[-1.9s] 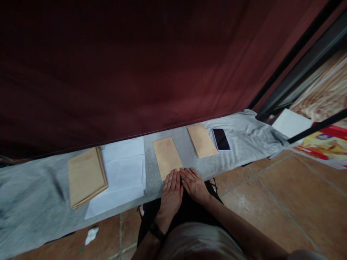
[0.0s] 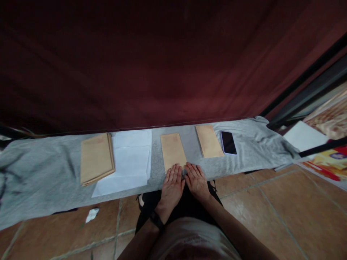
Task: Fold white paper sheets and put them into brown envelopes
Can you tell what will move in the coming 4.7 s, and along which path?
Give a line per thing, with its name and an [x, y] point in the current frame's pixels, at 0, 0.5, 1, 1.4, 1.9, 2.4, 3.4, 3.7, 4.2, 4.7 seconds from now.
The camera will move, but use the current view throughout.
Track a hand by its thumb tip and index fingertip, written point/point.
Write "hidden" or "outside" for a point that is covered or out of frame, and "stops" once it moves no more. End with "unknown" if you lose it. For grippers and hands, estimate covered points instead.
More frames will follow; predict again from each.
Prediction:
left hand: [181, 181]/[182, 168] [175, 182]/[173, 169] [175, 151]/[175, 142] [178, 149]/[180, 142] [179, 168]/[182, 159] unknown
right hand: [187, 177]/[184, 167] [185, 178]/[182, 167] [181, 182]/[177, 171] [181, 182]/[177, 171] [180, 182]/[177, 171] [181, 181]/[177, 171] [185, 167]/[183, 170] [187, 172]/[182, 167] [185, 177]/[182, 166] [184, 178]/[182, 166]

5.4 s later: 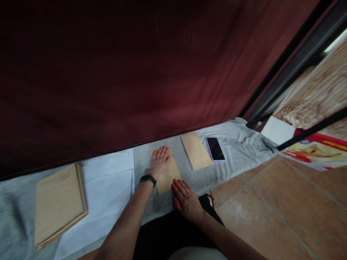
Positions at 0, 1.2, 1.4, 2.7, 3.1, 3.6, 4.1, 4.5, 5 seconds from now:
left hand: [170, 157]/[169, 148] [175, 182]/[179, 170] [176, 186]/[179, 174] [175, 206]/[173, 188] [174, 205]/[174, 188] [175, 205]/[174, 188] [175, 206]/[172, 188] [171, 205]/[166, 190] [179, 205]/[174, 189]
right hand: [176, 200]/[171, 186] [175, 199]/[172, 187] [176, 199]/[172, 188] [169, 181]/[169, 168] [167, 170]/[169, 159] [171, 177]/[169, 166] [174, 199]/[173, 185] [179, 198]/[177, 183] [180, 198]/[178, 185]

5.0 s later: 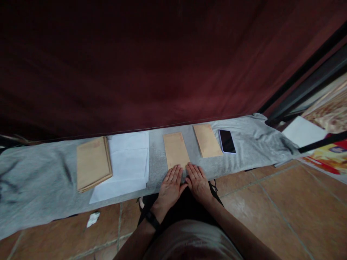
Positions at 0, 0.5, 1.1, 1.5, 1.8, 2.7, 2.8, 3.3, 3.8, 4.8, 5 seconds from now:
left hand: [185, 184]/[182, 170] [184, 184]/[183, 171] [181, 184]/[180, 170] [177, 185]/[174, 172] [183, 176]/[181, 164] [185, 157]/[185, 148] [185, 156]/[185, 147] [184, 152]/[183, 142] [182, 145]/[180, 137] [183, 159]/[186, 151] [182, 166]/[186, 157]

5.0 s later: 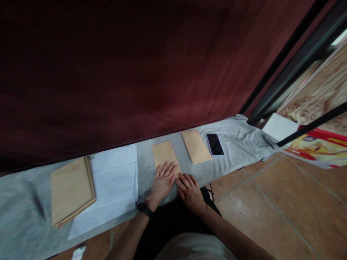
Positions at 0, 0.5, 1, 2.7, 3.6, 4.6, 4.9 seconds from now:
left hand: [174, 177]/[177, 167] [175, 191]/[176, 177] [175, 195]/[174, 179] [170, 196]/[167, 182] [160, 181]/[157, 174] [160, 188]/[162, 177] [166, 189]/[173, 174]

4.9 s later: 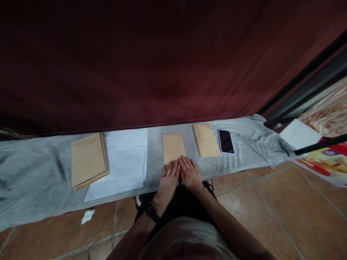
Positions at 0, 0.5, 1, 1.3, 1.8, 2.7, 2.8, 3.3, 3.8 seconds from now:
left hand: [172, 175]/[180, 162] [175, 179]/[181, 169] [180, 181]/[182, 169] [179, 181]/[182, 169] [177, 180]/[182, 168] [179, 181]/[181, 169] [178, 181]/[180, 169] [176, 165]/[179, 155] [182, 144]/[182, 137]
right hand: [182, 170]/[178, 159] [183, 167]/[180, 157] [177, 153]/[178, 145] [176, 146]/[177, 138] [172, 144]/[175, 136] [173, 154]/[175, 145] [175, 160]/[175, 150] [181, 179]/[177, 168] [182, 177]/[177, 167]

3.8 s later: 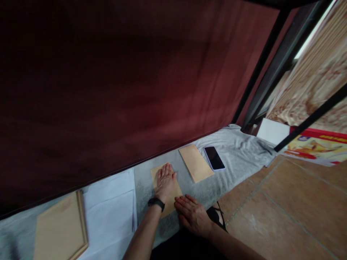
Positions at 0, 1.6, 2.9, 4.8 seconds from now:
brown envelope: [166, 188] [166, 185] [166, 191] [185, 182]
left hand: [174, 174]/[172, 166] [173, 209]/[173, 198] [181, 228]/[177, 213] [178, 211]/[172, 202]
right hand: [182, 216]/[174, 205] [182, 195]/[178, 192] [181, 230]/[173, 213] [189, 202]/[186, 204]

